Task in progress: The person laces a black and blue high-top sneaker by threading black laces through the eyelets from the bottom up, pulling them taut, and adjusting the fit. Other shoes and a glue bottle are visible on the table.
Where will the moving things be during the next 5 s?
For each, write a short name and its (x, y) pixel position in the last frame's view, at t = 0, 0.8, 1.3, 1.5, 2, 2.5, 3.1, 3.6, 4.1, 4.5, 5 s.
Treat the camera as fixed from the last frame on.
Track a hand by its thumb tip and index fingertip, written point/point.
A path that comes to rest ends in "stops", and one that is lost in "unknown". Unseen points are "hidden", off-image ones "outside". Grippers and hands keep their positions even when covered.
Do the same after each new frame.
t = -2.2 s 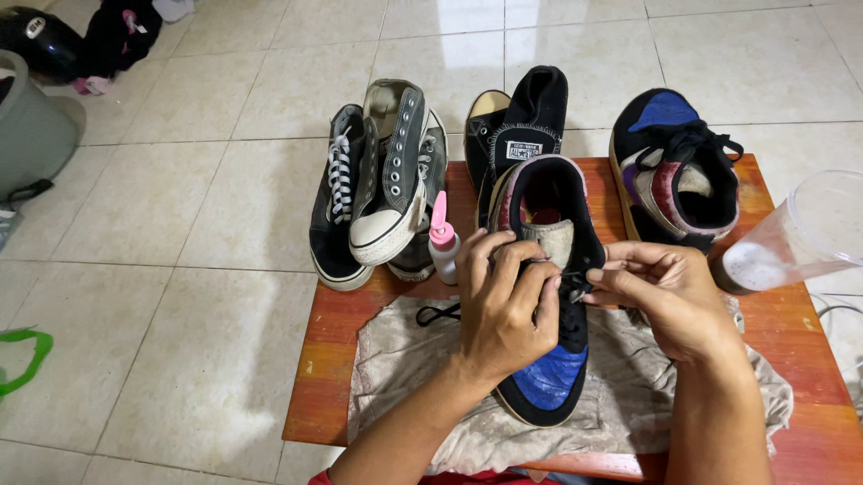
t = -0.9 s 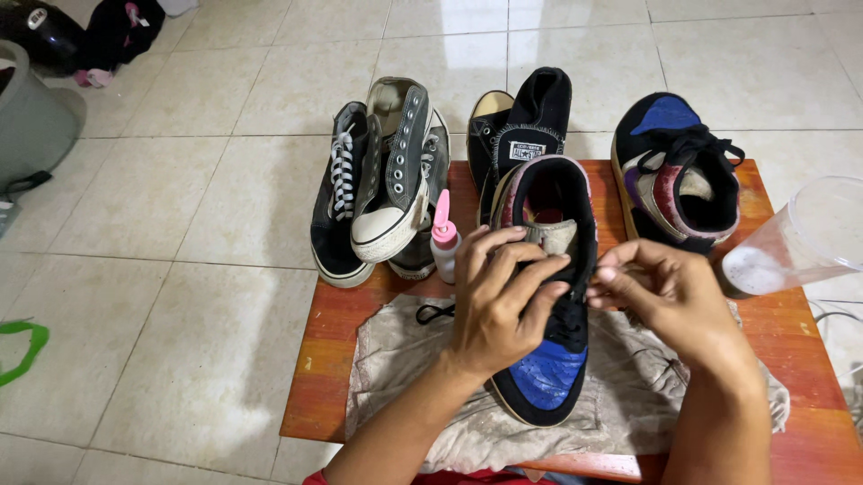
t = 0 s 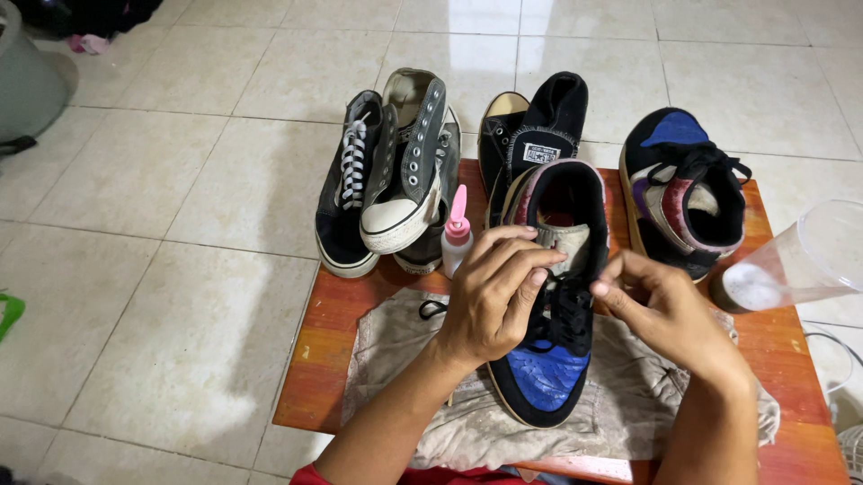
black and blue high-top sneaker: (550, 291) (548, 293) (556, 294) (554, 295) (555, 296) (552, 297) (553, 297) (555, 296) (550, 296) (549, 300) (562, 309)
black shoelace: (572, 299) (639, 314) (578, 298) (572, 298) (572, 299) (574, 298) (567, 282) (559, 287) (555, 285) stops
left hand: (540, 272)/(561, 258) (539, 269)/(558, 252) (538, 280)/(524, 274) (527, 279)/(520, 277) (511, 284)/(506, 278) (518, 279)/(511, 277) (543, 268)/(533, 266) (546, 269)/(541, 262) (538, 263)/(540, 249) (540, 262)/(542, 253) (524, 261)/(531, 253)
right hand: (593, 288)/(602, 300) outside/(802, 454) (613, 285)/(617, 301) (593, 286)/(615, 294) (615, 284)/(615, 296) (635, 271)/(640, 276) (587, 273)/(598, 271) (569, 261)/(590, 297) (565, 257)/(588, 298) (559, 255)/(581, 281) (587, 264)/(596, 271)

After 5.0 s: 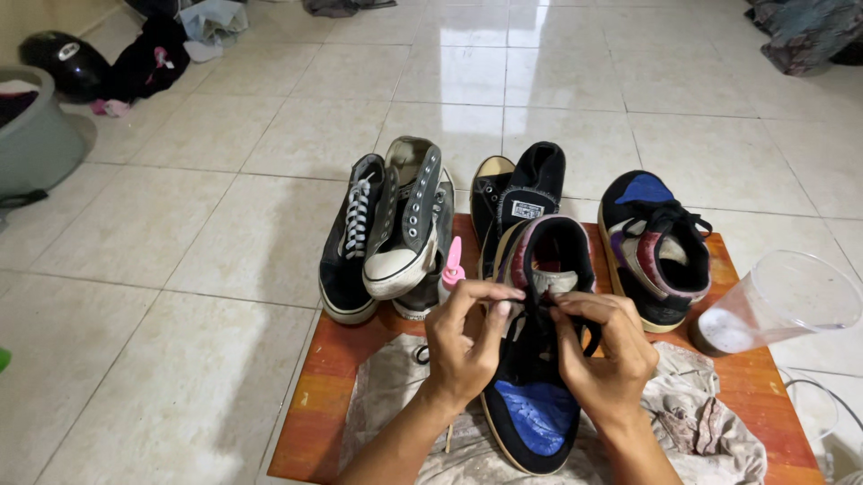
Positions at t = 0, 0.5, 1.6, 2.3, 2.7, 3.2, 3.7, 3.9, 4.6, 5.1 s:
black shoelace: (534, 318) (528, 324) (546, 335) (542, 338) (542, 343) (558, 352) (575, 358) (559, 324) (556, 361) (558, 349)
left hand: (503, 301)/(510, 295) (459, 316)/(465, 310) (531, 314)/(501, 304) (503, 307)/(514, 313) (527, 348)/(518, 351) (552, 393)/(572, 393) (523, 432)/(517, 422) (512, 391)/(506, 374) (550, 361)/(537, 363) (564, 348)/(569, 346)
right hand: (560, 305)/(567, 311) (583, 300)/(588, 302) (609, 300)/(585, 298) (604, 297)/(585, 294) (612, 300)/(596, 297) (556, 347)/(584, 334) (635, 309)/(629, 300) (625, 325)/(624, 311) (574, 390)/(569, 374) (539, 364)/(552, 380)

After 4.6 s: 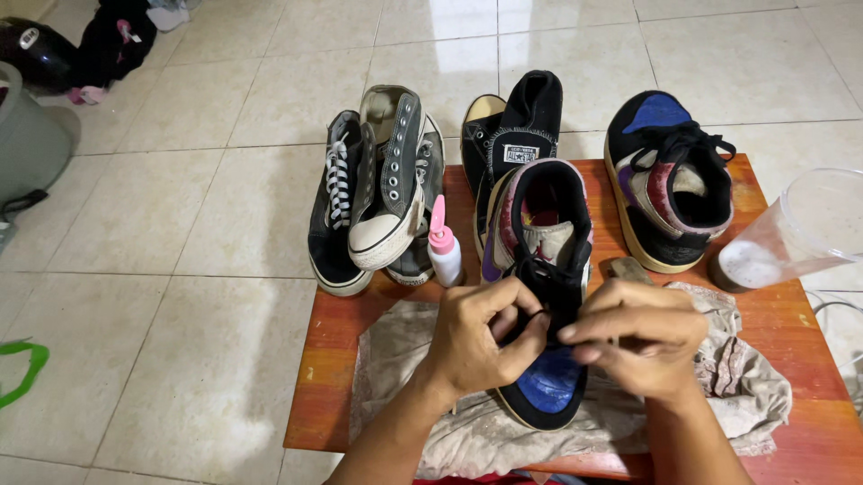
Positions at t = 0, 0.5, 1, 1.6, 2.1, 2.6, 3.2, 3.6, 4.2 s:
black shoelace: (550, 321) (549, 309) (555, 300) (571, 283) (570, 284) (573, 283) (636, 264) (553, 294) (650, 292)
left hand: (546, 319)/(533, 323) (557, 306)/(563, 304) (554, 298)/(562, 287) (553, 267)/(568, 267) (566, 257)/(567, 263) (562, 250)/(580, 251) (537, 259)/(555, 244) (525, 257)/(549, 240) (527, 263)/(543, 249)
right hand: (572, 350)/(566, 332) (532, 325)/(548, 340) (540, 326)/(542, 320) (572, 265)/(581, 233) (586, 271)/(607, 237) (592, 271)/(598, 231) (853, 246)/(841, 262) (587, 257)/(600, 236) (817, 336)/(797, 330)

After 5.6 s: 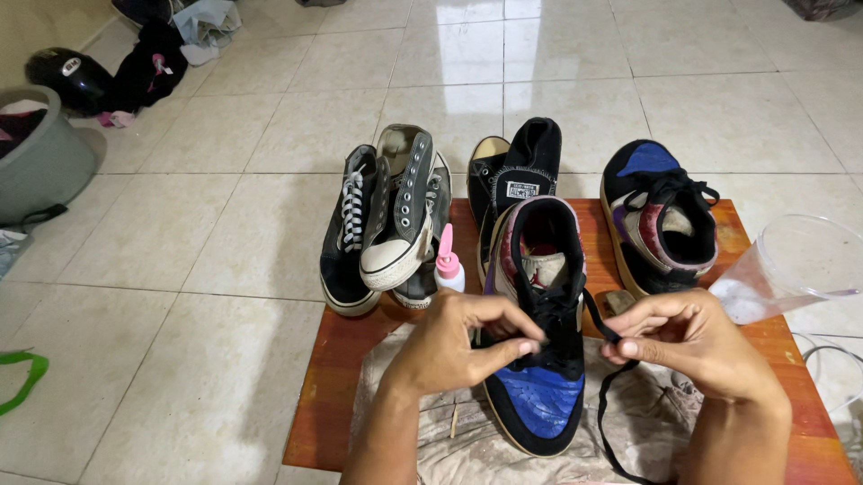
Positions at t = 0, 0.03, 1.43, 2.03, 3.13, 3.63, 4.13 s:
black shoelace: (587, 327) (586, 328) (566, 337) (556, 326) (565, 315) (567, 314) (575, 311)
left hand: (530, 344)/(541, 329) (536, 347)/(550, 335) (561, 345)/(563, 329) (547, 316)/(537, 293) (551, 333)/(544, 326) (524, 332)/(527, 330) (571, 361)/(543, 331)
right hand: (617, 353)/(605, 331) (615, 355)/(604, 334) (573, 322)/(577, 320) (561, 322)/(560, 314) (586, 297)/(574, 315) (594, 288)/(577, 298) (626, 271)/(614, 281)

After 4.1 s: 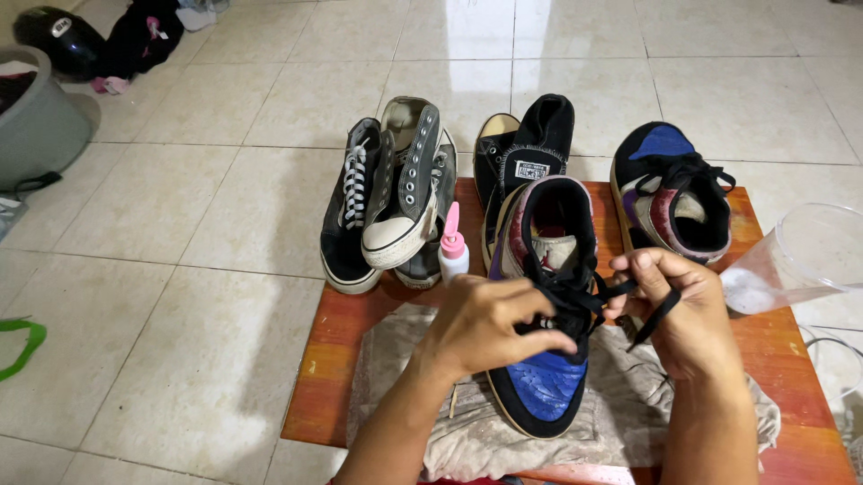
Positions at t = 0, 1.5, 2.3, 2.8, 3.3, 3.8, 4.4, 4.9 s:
black shoelace: (587, 299) (574, 302) (558, 298) (555, 297) (566, 300) (567, 293) (573, 302) (562, 296)
left hand: (578, 349)/(550, 318) (542, 323)/(522, 313) (535, 310)/(530, 292) (509, 363)/(503, 339) (538, 364)/(529, 347) (563, 297)/(542, 269) (572, 318)/(581, 290) (544, 289)/(554, 304)
right hand: (637, 259)/(623, 268) (756, 366)/(627, 369) (594, 300)/(599, 294) (636, 345)/(631, 330) (644, 356)/(656, 359) (580, 305)/(597, 287) (585, 304)/(592, 299) (565, 287)/(556, 281)

